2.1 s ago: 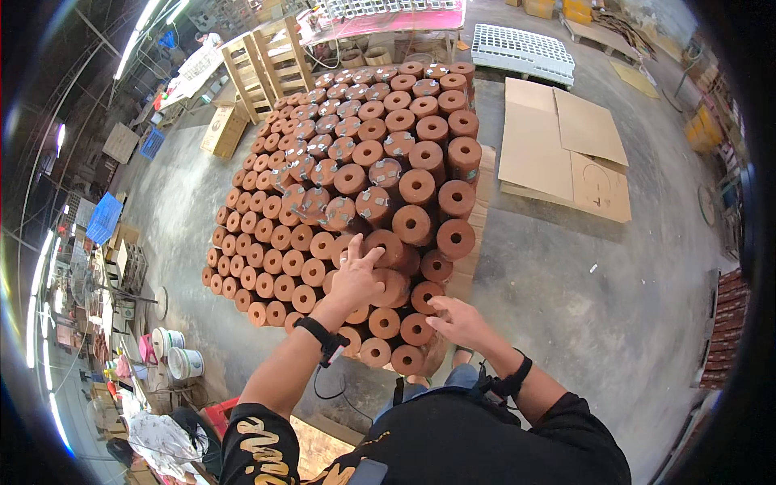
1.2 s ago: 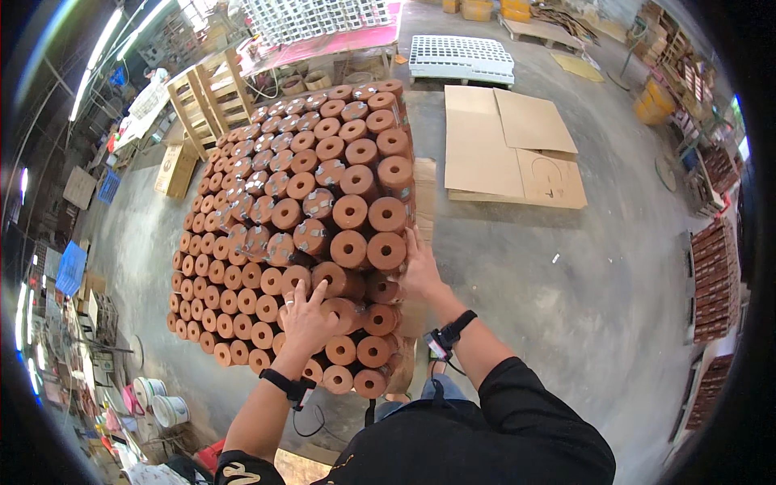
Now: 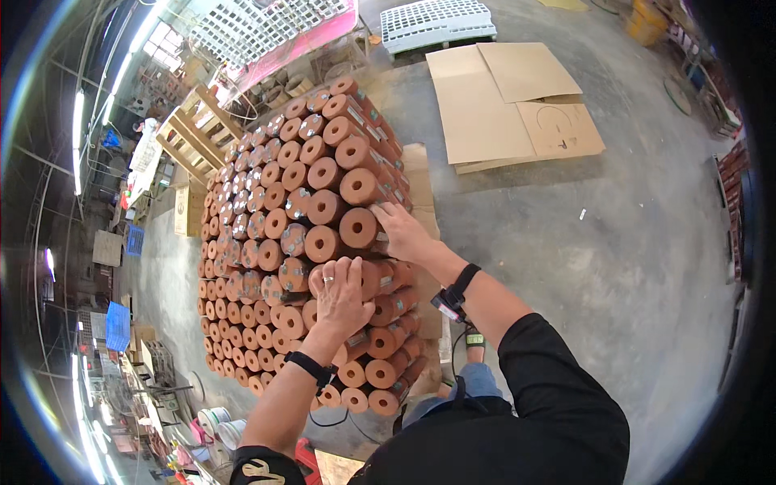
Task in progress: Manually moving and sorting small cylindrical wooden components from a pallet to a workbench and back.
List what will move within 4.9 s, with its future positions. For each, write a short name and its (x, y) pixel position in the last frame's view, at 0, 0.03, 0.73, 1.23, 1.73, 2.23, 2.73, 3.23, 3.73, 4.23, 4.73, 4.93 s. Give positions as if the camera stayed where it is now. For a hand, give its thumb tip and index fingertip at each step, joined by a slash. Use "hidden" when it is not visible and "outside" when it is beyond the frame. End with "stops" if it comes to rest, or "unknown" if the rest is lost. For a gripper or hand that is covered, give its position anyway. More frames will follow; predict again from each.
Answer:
left hand: (366, 304)/(359, 262) (367, 302)/(359, 260) (366, 298)/(355, 257) (367, 298)/(352, 261) (376, 296)/(358, 261) (375, 297)/(354, 262) (335, 368)/(292, 346) outside outside outside outside outside
right hand: (385, 242)/(370, 210) (385, 243)/(372, 211) (401, 287)/(401, 267) (374, 227)/(381, 221) (384, 187)/(380, 184) (391, 183)/(388, 182) (495, 319)/(502, 318) (483, 366)/(487, 356) (411, 447)/(414, 441) (389, 474)/(390, 468) outside/(475, 481) outside

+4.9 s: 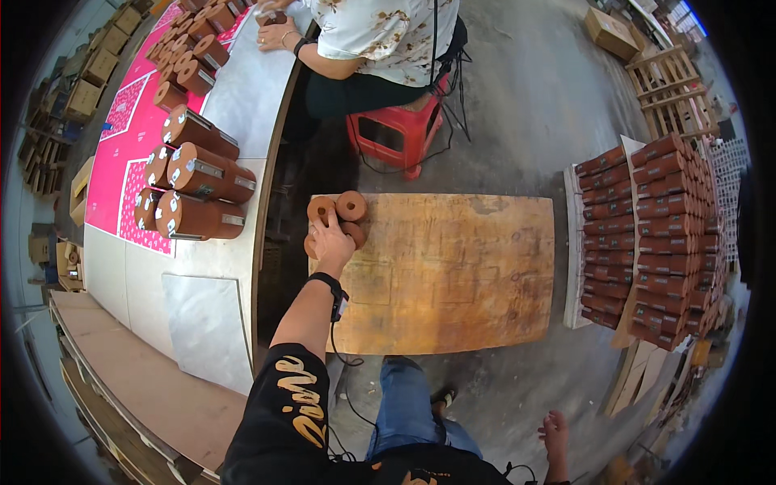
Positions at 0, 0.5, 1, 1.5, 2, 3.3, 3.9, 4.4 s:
bunch of four brown cylinders: (336, 223) (330, 226) (335, 223) (336, 222) (324, 221) (705, 258) (691, 254) hidden
left hand: (346, 239)/(328, 208) (345, 233)/(341, 202) (348, 237)/(343, 203) (339, 235)/(344, 213) (337, 223)/(332, 203) (706, 259)/(709, 254) (692, 259)/(694, 255) (653, 453)/(647, 464)
right hand: (546, 420)/(549, 414) (529, 429)/(533, 423) (523, 428)/(528, 420) (505, 432)/(511, 428) (491, 429)/(496, 424) (526, 442)/(523, 441) (531, 434)/(523, 432) (533, 417)/(532, 414)

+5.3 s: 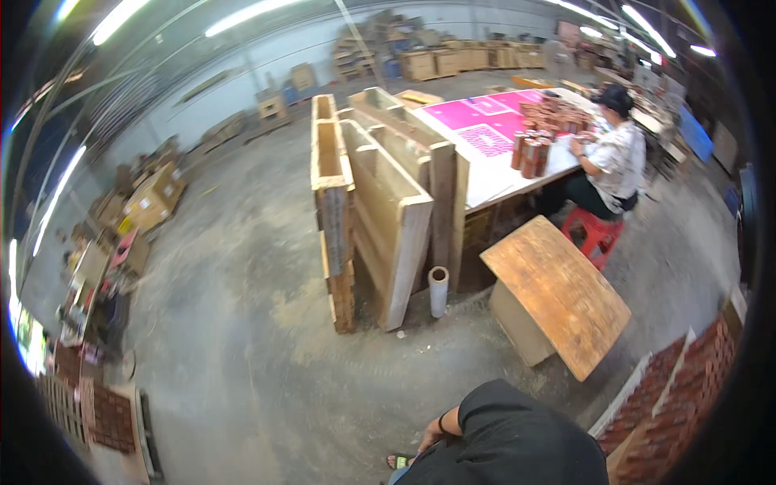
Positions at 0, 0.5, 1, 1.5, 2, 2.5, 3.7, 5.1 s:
left hand: outside (285, 436)/(277, 426) (298, 386)/(299, 370) (407, 422)/(422, 407) (542, 436)/(547, 416) (635, 365)/(631, 354) (648, 231)/(637, 230) (611, 180)/(611, 183)
right hand: (418, 454)/(426, 451) (392, 434)/(400, 435) (395, 440)/(405, 443) (466, 476)/(463, 477) (559, 461)/(553, 461) (652, 388)/(645, 390) (677, 192)/(676, 193) (572, 99)/(572, 99)

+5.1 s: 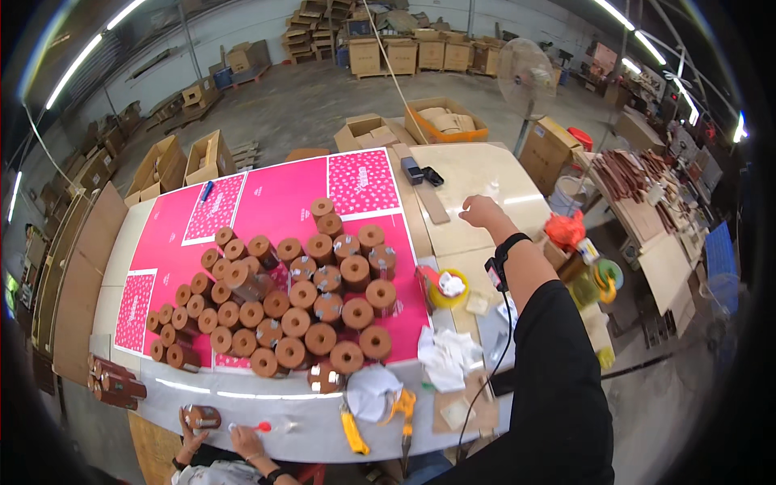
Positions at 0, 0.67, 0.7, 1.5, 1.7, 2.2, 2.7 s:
black phone: (432, 177) (431, 175) (430, 175) (390, 290) outside hidden hidden
left hand: outside (331, 439)/(336, 439) (331, 437)/(335, 437) outside/(330, 478) outside unknown
right hand: (460, 216)/(466, 212) (433, 201)/(434, 185) (433, 200)/(434, 185) (420, 305)/(426, 302) (383, 481)/(371, 484) unknown

